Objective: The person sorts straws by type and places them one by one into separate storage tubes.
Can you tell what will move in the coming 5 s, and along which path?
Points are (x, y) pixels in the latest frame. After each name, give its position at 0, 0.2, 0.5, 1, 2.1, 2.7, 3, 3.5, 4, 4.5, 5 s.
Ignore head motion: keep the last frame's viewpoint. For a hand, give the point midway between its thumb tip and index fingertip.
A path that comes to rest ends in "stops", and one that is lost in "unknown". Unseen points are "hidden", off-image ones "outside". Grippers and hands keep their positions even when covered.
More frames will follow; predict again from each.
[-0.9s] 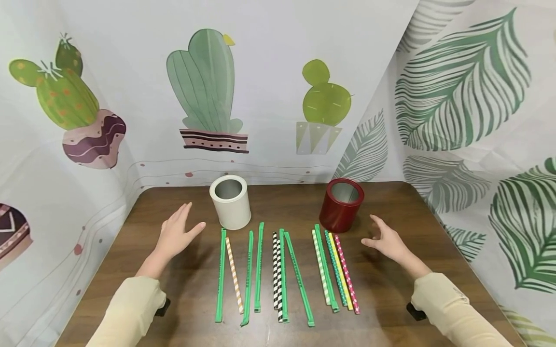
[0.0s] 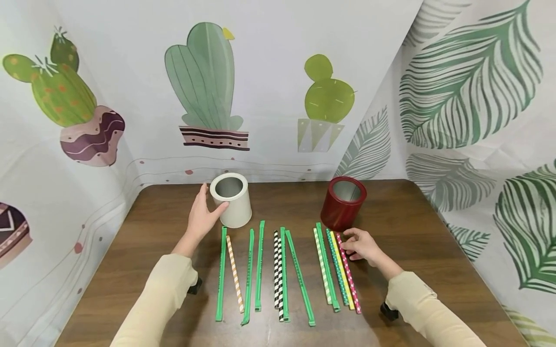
pink polka-dot straw: (348, 272) (348, 272) (349, 272) (348, 271) (331, 246) (316, 218) (308, 204) (291, 183) (275, 166) (261, 159) (249, 169)
right hand: (343, 239) (341, 241) (340, 242) (340, 242) (324, 213) (314, 185) (310, 171) (301, 152) (291, 140) (279, 141) (262, 153)

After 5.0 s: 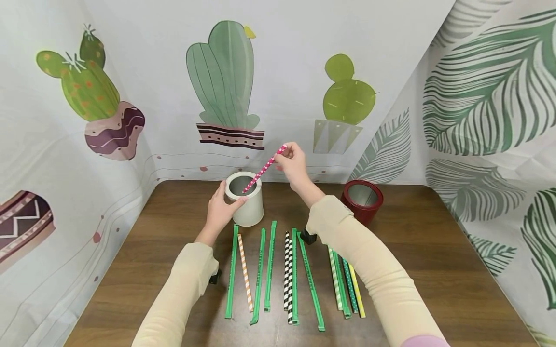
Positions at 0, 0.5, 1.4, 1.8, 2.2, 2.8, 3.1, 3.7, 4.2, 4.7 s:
pink polka-dot straw: (264, 169) (258, 178) (255, 180) (249, 179) stops
right hand: (278, 153) (266, 165) (261, 179) (273, 187) (288, 199) (310, 218) (322, 225) (339, 236) (347, 242) (347, 245)

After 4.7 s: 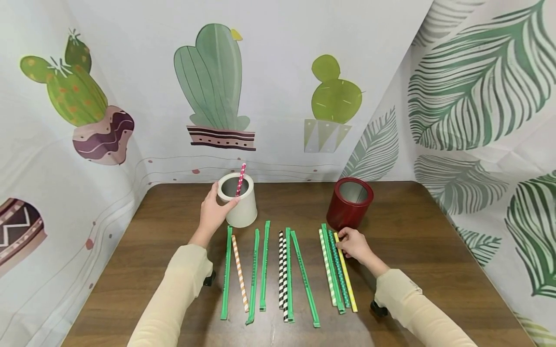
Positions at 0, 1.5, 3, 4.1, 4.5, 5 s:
yellow straw: (345, 272) (338, 258) (303, 202) (269, 159) (260, 159) (251, 171)
right hand: (339, 242) (329, 226) (305, 172) (287, 139) (276, 142) (264, 154)

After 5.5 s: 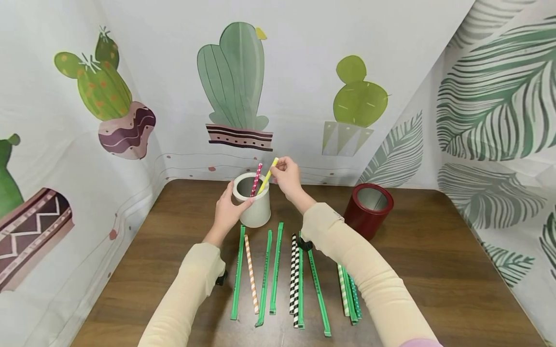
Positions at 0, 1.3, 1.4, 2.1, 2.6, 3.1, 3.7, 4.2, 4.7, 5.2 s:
teal polka-dot straw: (356, 296) (356, 296) (356, 296) (356, 296) (356, 296) (356, 296) (356, 296) (356, 296) (356, 296) (361, 285)
right hand: (273, 166) (289, 183) (292, 185) (310, 204) (325, 217) (340, 226) (350, 235) (353, 243) (350, 245) (348, 246)

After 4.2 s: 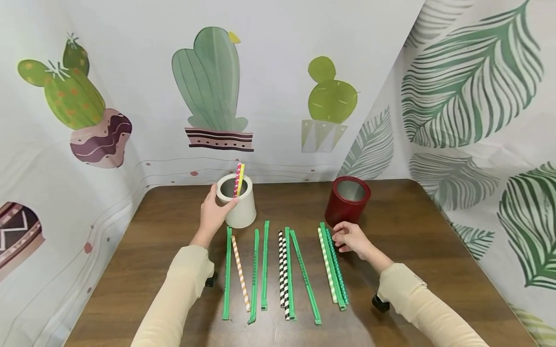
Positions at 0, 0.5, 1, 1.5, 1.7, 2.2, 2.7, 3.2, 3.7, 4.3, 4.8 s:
teal polka-dot straw: (338, 268) (338, 268) (338, 266) (338, 264) (337, 264) (340, 265) (332, 251) (327, 235) (315, 211) (297, 184) (279, 170)
right hand: (335, 234) (333, 237) (331, 238) (330, 237) (330, 236) (331, 234) (329, 219) (324, 203) (316, 182) (304, 158) (291, 146)

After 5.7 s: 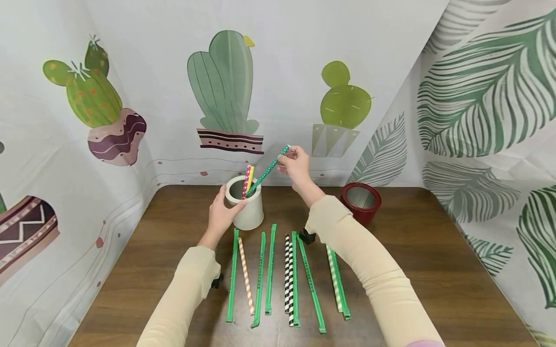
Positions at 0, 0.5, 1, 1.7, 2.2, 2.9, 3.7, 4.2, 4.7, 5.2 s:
teal polka-dot straw: (268, 171) (261, 177) (258, 181) stops
right hand: (282, 154) (270, 165) (261, 175) (274, 183) (287, 200) (306, 221) (326, 236) (322, 239) (317, 242) (316, 245)

